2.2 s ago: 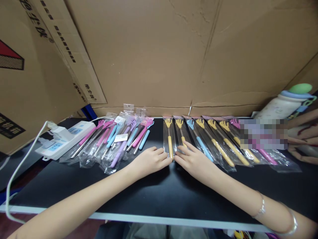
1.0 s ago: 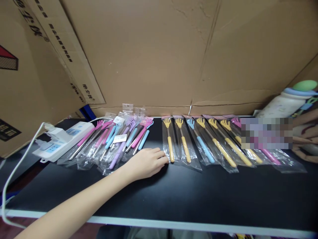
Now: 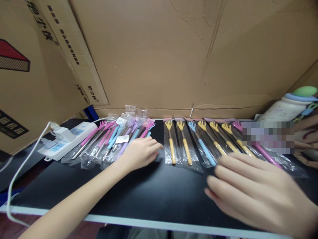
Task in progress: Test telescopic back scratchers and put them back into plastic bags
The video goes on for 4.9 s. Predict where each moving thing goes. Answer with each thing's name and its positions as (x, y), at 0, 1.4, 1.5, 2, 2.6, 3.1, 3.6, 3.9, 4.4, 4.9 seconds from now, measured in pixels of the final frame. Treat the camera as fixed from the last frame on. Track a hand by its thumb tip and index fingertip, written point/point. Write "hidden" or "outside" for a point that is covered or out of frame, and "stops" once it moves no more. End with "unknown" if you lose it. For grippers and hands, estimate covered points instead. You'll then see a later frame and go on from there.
clear plastic bag: hidden (139, 128) (133, 128) (131, 96) (162, 145) (172, 158) (173, 169) (165, 165) (159, 167) (156, 174)
blue back scratcher handle: (148, 135) (148, 135) (148, 135) (148, 135) (148, 135) (148, 135) (148, 135) (148, 135) (158, 140) (152, 141)
left hand: (156, 150)/(159, 148) (135, 131)/(134, 132) (134, 128)/(133, 129) (124, 115)/(121, 115) (158, 138)/(152, 139) (171, 159)/(168, 157) (150, 142)/(153, 137) (147, 142)/(148, 137) (156, 146)/(156, 138) (151, 147)/(154, 139)
right hand: (204, 188)/(211, 190) (178, 172)/(183, 175) (178, 172)/(183, 175) (178, 170)/(181, 171) (177, 167)/(177, 158) (179, 161)/(184, 156) (179, 165)/(175, 165) (177, 172)/(168, 163) (177, 176)/(165, 169) (177, 173)/(166, 166)

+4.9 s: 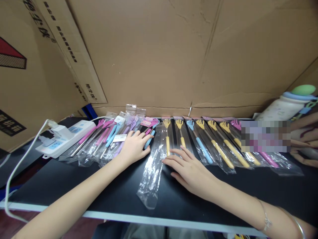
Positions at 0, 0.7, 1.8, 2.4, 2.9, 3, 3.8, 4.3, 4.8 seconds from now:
blue back scratcher handle: (150, 139) (147, 131) (168, 144) (162, 135) (163, 146) (163, 148) (159, 147) (162, 153) (157, 153)
blue claw with telescopic metal shaft: hidden (152, 124) (191, 139) (201, 134) (193, 142) (189, 147) (192, 147) (170, 140) (162, 143)
left hand: (149, 145)/(152, 137) (145, 136)/(149, 133) (160, 151)/(166, 144) (157, 140)/(160, 140) (163, 150)/(164, 150) (164, 152)/(165, 153) (161, 148)/(161, 150) (167, 157)/(169, 152) (167, 152)/(167, 150)
right hand: (174, 171)/(163, 164) (175, 167)/(164, 161) (193, 135)/(190, 139) (199, 131)/(199, 132) (189, 135)/(190, 143) (184, 140)/(185, 147) (186, 139)/(183, 142) (167, 132)/(163, 138) (163, 135)/(157, 131)

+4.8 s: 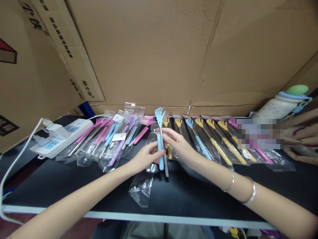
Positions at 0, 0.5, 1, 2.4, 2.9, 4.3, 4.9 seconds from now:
blue back scratcher handle: (160, 152) (156, 145) (156, 145) (156, 145) (156, 146) (157, 148) (157, 149)
blue claw with telescopic metal shaft: (162, 141) (157, 137) (158, 140) (156, 135) (159, 139) (160, 140) (160, 142)
bagged yellow back scratcher: (168, 139) (168, 139) (172, 140) (232, 140) hidden hidden hidden
bagged yellow back scratcher: (181, 132) (181, 132) (177, 139) (237, 139) hidden hidden hidden
bagged blue back scratcher: (198, 139) (198, 139) (198, 139) (198, 139) (198, 139) (237, 133) (237, 133)
left hand: (168, 151)/(167, 148) (163, 143)/(162, 143) (163, 144)/(160, 145) (164, 144)/(160, 143) (164, 146)/(160, 146) (163, 148)/(160, 149) (162, 150)/(160, 151)
right hand: (164, 134)/(158, 130) (181, 138)/(166, 137) (174, 141)/(173, 143) (243, 141)/(227, 139) (216, 155)/(208, 141) (241, 147)/(234, 139) (217, 150)/(209, 143)

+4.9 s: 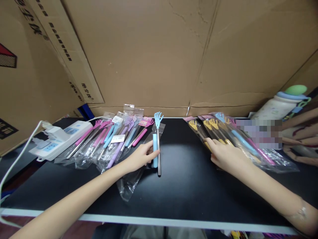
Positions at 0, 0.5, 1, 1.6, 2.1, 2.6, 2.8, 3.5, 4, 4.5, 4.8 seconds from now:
blue back scratcher handle: (155, 151) (155, 151) (155, 151) (156, 152) (157, 153) (167, 149) (172, 146) (169, 144) (166, 143) stops
blue claw with telescopic metal shaft: (158, 143) (158, 144) (158, 145) (160, 146) (160, 146) (168, 144) (174, 140) (174, 140) (180, 136) stops
bagged yellow back scratcher: (205, 139) (223, 128) (257, 128) (250, 143) (253, 147) stops
left hand: (160, 152)/(158, 152) (160, 151)/(158, 152) (161, 152)/(157, 153) (161, 154)/(158, 154) (162, 154)/(159, 156) (174, 147)/(173, 147) (179, 146)/(178, 145) (175, 143)/(176, 142) (170, 140)/(173, 137) (173, 141)/(171, 135) (170, 140)/(174, 138)
right hand: (215, 151)/(208, 144) (235, 141)/(230, 130) (265, 142)/(268, 134) (251, 146)/(248, 142) (195, 146)/(189, 142) (170, 147)/(170, 146) (174, 145)/(171, 140) (175, 143)/(171, 137) (180, 137)/(174, 133) stops

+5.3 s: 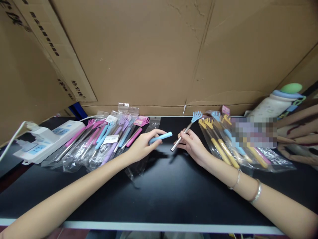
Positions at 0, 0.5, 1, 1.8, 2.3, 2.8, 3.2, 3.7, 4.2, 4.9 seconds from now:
blue back scratcher handle: (161, 137) (159, 144) (159, 145) (159, 145) (159, 144) (159, 145) (159, 145) (159, 145) (160, 147) (164, 149)
blue claw with telescopic metal shaft: (186, 131) (196, 132) (196, 132) (198, 132) (198, 132) (199, 131) (199, 132) (200, 132) (200, 133) (197, 131)
left hand: (162, 141)/(166, 135) (160, 147)/(164, 142) (161, 148)/(165, 142) (161, 149)/(165, 143) (161, 147)/(165, 143) (161, 147)/(165, 143) (161, 148)/(165, 143) (160, 147)/(165, 144) (161, 148)/(165, 145) (165, 149)/(169, 145)
right hand: (181, 132)/(184, 133) (187, 128)/(191, 133) (187, 129)/(190, 133) (186, 130)/(191, 135) (187, 130)/(191, 134) (187, 130)/(190, 134) (186, 131)/(189, 135) (184, 132)/(188, 136) (180, 135)/(184, 139) (175, 137)/(177, 141)

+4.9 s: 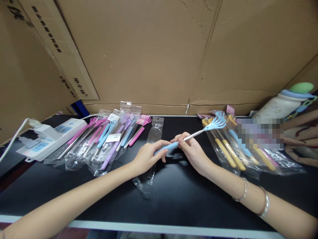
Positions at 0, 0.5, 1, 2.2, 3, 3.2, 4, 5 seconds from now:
blue back scratcher handle: (166, 149) (169, 148) (203, 170) (177, 146) (176, 149) (175, 146) (180, 144) hidden
blue claw with telescopic metal shaft: (201, 131) (201, 123) (172, 147) (142, 142) (142, 145) (143, 143) (156, 142) (164, 139)
left hand: (168, 149)/(172, 145) (168, 149)/(168, 149) (162, 142)/(169, 141) (161, 145)/(159, 143) (164, 148)/(165, 142) (163, 145)/(163, 141) (156, 140)/(154, 142) (162, 139)/(159, 138)
right hand: (178, 137)/(180, 141) (179, 138)/(178, 139) (174, 155)/(170, 154) (179, 148)/(179, 147) (176, 152)/(177, 149) (177, 149)/(178, 146) (182, 144)/(182, 146) (180, 141)/(182, 140)

